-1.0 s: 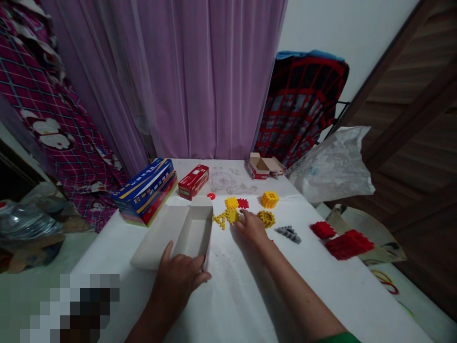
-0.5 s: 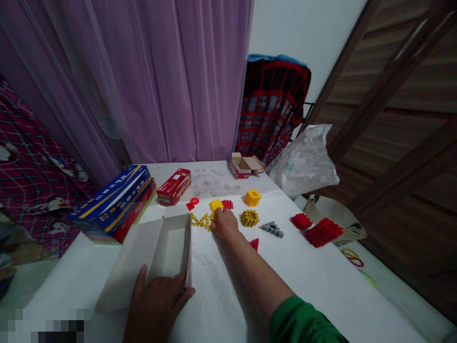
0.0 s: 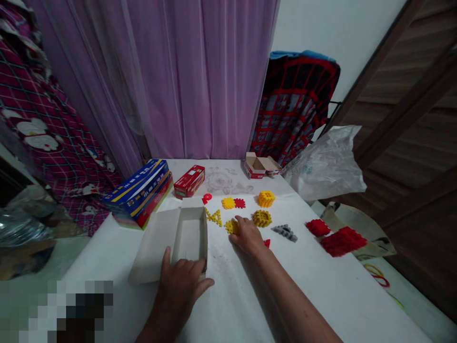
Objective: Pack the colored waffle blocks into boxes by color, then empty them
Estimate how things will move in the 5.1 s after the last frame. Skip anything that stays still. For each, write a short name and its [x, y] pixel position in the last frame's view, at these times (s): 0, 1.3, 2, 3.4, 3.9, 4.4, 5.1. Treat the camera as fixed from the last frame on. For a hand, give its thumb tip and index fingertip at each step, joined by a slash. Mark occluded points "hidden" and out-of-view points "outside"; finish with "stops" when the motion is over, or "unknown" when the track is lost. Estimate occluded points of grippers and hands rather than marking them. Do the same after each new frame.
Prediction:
yellow square waffle block: [231, 227] [186, 228] [186, 228] hidden hidden hidden hidden
yellow square waffle block: hidden [231, 226] [198, 218] [188, 228] stops
small stack of yellow waffle squares: [262, 216] [262, 216] [262, 216] [257, 210] [182, 238] [180, 250] [180, 250]
small stack of yellow waffle squares: [262, 221] [262, 221] [262, 221] [262, 221] [262, 221] [262, 221] [248, 212]
left hand: [208, 275]/[205, 266] [203, 276]/[211, 261] [201, 277]/[211, 262] [202, 275]/[210, 263] [196, 276]/[196, 265] [196, 275]/[197, 264] [194, 274]/[193, 261]
right hand: [233, 236]/[234, 218] [231, 223]/[230, 217] [202, 227]/[194, 212] [259, 218]/[248, 202] [194, 249]/[181, 230] [259, 219]/[253, 210] [248, 221]/[244, 204]

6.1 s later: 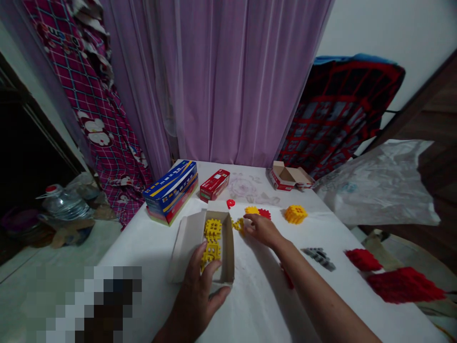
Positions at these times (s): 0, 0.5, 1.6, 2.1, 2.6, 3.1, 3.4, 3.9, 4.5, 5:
solid yellow waffle squares: [251, 212] [251, 212] [227, 243] [212, 272] stops
left hand: [219, 281]/[218, 265] [219, 280]/[217, 266] [221, 281]/[203, 251] stops
right hand: [248, 229]/[243, 218] [238, 226]/[237, 219] [233, 258]/[223, 234] [227, 246]/[223, 248] [219, 268]/[214, 263] [217, 264]/[215, 261] [216, 254]/[217, 252] [222, 242]/[218, 243] [290, 208]/[302, 199] [291, 210]/[297, 202]

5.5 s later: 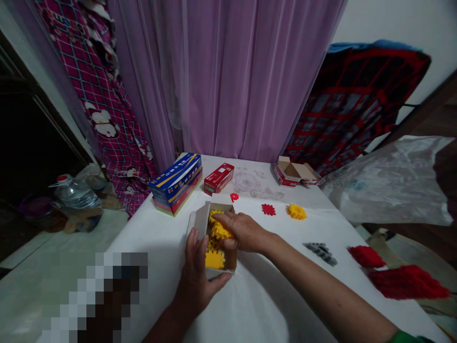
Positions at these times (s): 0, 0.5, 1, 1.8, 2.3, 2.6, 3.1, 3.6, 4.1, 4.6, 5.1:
yellow triangular waffle block: [242, 222] [242, 222] [242, 222] [242, 222] [242, 222] [242, 222] [242, 222] [242, 222] [242, 222] [240, 220] [240, 205]
stack of golden yellow waffle squares: [221, 230] [224, 218] [216, 232] stops
stack of golden yellow waffle squares: [296, 212] [296, 212] [296, 212] [296, 212] [293, 209] [291, 208] [237, 236] [221, 245] [217, 255] stops
left hand: [222, 267]/[206, 238] [222, 267]/[206, 237] [221, 268]/[206, 237] [220, 267]/[206, 238] [219, 264]/[206, 237] [220, 267]/[206, 237] [223, 268]/[206, 237] [224, 268]/[206, 237] [224, 270]/[206, 237] [222, 270]/[215, 242] [221, 271]/[216, 243]
right hand: [225, 244]/[213, 216] [226, 231]/[217, 204] [220, 242]/[209, 219] [249, 203]/[246, 199] [289, 209]/[300, 205] [288, 212]/[296, 209] [239, 249]/[228, 225] [225, 257]/[212, 231] [237, 233]/[227, 221] [242, 228]/[240, 218] [237, 214]/[238, 204]

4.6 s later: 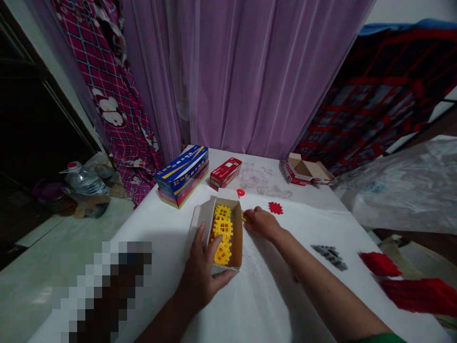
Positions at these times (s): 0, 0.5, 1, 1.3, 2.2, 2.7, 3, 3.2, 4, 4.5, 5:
yellow triangular waffle block: [246, 217] [247, 202] [225, 211] [222, 211] [222, 211] hidden hidden hidden hidden hidden hidden
yellow triangular waffle block: hidden hidden hidden [243, 214] [246, 209] [227, 223] [225, 216] [222, 212] [221, 212] hidden hidden
left hand: [226, 267]/[220, 239] [225, 267]/[221, 239] [225, 268]/[221, 239] [224, 267]/[221, 240] [225, 267]/[221, 240] [225, 267]/[221, 239] [226, 267]/[222, 239] [225, 267]/[221, 239] [223, 262]/[216, 233] [195, 247]/[180, 222] [185, 239]/[185, 228]
right hand: [247, 225]/[246, 214] [244, 211]/[245, 200] [233, 205]/[234, 204] [254, 203]/[252, 204] [249, 214]/[251, 213] [232, 229]/[235, 226] [227, 221]/[231, 217] [228, 218]/[230, 216] [237, 194]/[233, 196] [273, 217]/[259, 226] [258, 232]/[253, 227]

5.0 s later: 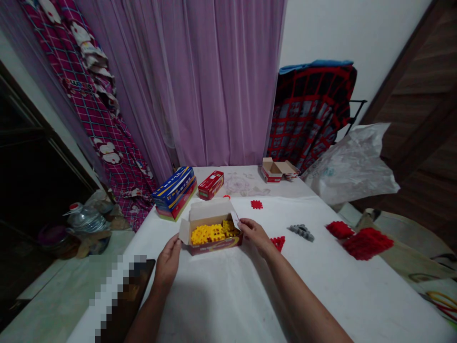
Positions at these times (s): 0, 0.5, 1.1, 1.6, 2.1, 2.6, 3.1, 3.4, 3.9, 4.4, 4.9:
red cardboard box with white interior: [214, 232] [215, 231] [216, 231] [216, 229] [215, 235] [214, 234] [215, 233] [216, 233] [218, 232] [216, 191] [210, 175]
left hand: [182, 240]/[182, 234] [194, 239]/[190, 224] [193, 227]/[182, 221] [194, 232]/[181, 222] [186, 231]/[179, 223] [198, 238]/[197, 218] [200, 239]/[203, 222] [201, 243]/[207, 229] [206, 249]/[209, 222] [210, 203]/[206, 184] [211, 175]/[202, 167]
right hand: [239, 224]/[237, 222] [238, 223]/[237, 213] [234, 200]/[233, 199] [228, 195]/[226, 196] [238, 222]/[232, 221] [237, 230]/[229, 219] [236, 229]/[227, 220] [236, 236]/[229, 222] [237, 235]/[231, 220] [273, 197]/[271, 194] [269, 178]/[272, 173]

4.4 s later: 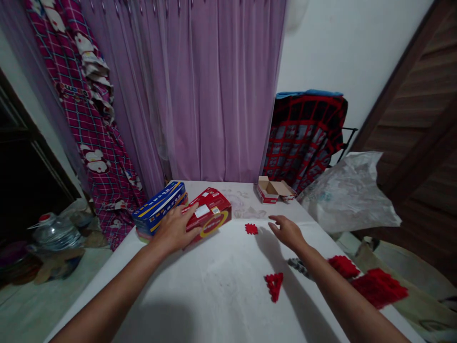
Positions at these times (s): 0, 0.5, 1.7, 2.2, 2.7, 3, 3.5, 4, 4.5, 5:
red cardboard box with white interior: [207, 213] [203, 192] stops
red cardboard box with brown interior: [272, 191] [272, 189] [230, 269] [231, 268] [239, 284] [237, 277] [239, 271] [240, 266] stops
stack of gray triangular waffle blocks: [298, 266] [298, 266] [298, 266] [298, 266] [298, 266] [298, 266] [298, 266] [301, 261] [285, 234] [284, 234]
left hand: [199, 228]/[197, 205] [204, 193]/[195, 183] [204, 274]/[212, 261] [208, 299]/[218, 287] [254, 320]/[258, 315] [248, 311]/[256, 304] [246, 309]/[258, 303] [246, 312]/[256, 305] [244, 314]/[256, 305] [247, 312]/[256, 307]
right hand: [270, 223]/[268, 218] [266, 199]/[268, 193] [264, 260]/[251, 248] [339, 296]/[327, 286] [303, 306]/[298, 289] [290, 295]/[288, 276] [324, 294]/[321, 286] [302, 271]/[304, 251] [285, 241]/[287, 229] [255, 230]/[251, 221]

